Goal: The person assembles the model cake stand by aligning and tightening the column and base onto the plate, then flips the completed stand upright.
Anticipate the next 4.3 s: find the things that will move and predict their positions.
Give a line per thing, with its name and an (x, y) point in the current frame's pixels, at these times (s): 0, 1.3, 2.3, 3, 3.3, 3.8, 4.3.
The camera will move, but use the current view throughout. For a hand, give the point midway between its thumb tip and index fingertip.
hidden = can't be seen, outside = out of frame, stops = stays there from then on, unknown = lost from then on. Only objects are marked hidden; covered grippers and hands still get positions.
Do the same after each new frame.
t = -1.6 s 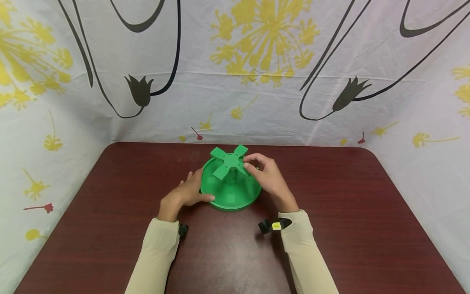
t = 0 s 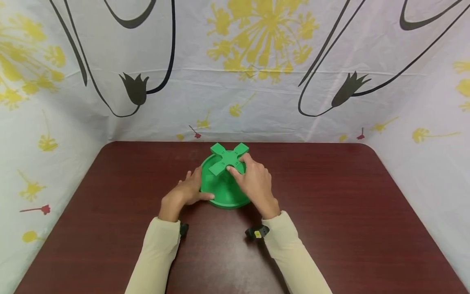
green model cake stand: (228, 178) (230, 177) (236, 166) (234, 158) (234, 153) (234, 153) hidden
left hand: (212, 180) (214, 181) (216, 169) (213, 166) (210, 159) (212, 158) unknown
right hand: (238, 165) (256, 178) (265, 171) (265, 163) (266, 161) (268, 155) unknown

